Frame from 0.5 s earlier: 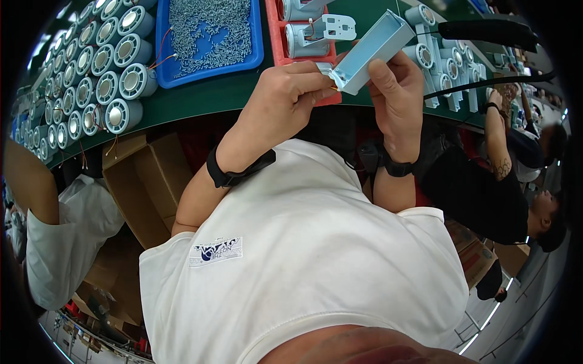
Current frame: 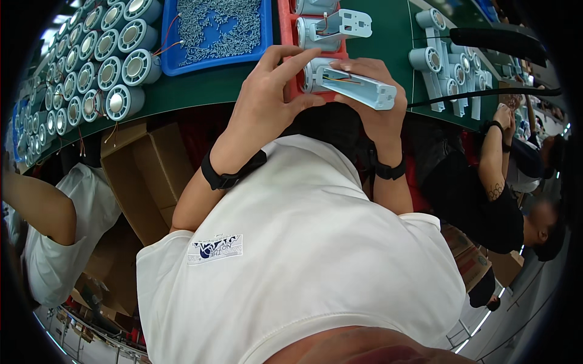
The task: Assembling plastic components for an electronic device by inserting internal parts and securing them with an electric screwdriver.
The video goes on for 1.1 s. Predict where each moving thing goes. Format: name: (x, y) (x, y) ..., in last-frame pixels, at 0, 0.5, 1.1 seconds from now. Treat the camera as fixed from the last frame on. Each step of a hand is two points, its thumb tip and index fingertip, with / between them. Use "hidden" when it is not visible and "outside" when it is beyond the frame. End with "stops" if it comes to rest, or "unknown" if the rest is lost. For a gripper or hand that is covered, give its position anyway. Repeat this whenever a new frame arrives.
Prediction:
light blue plastic handle housing: (360, 88) (348, 82) (334, 65)
left hand: (319, 96)/(322, 60) (314, 96)/(311, 59) (310, 92)/(307, 55)
right hand: (337, 94)/(346, 65) (349, 85)/(341, 64) (337, 77)/(333, 59)

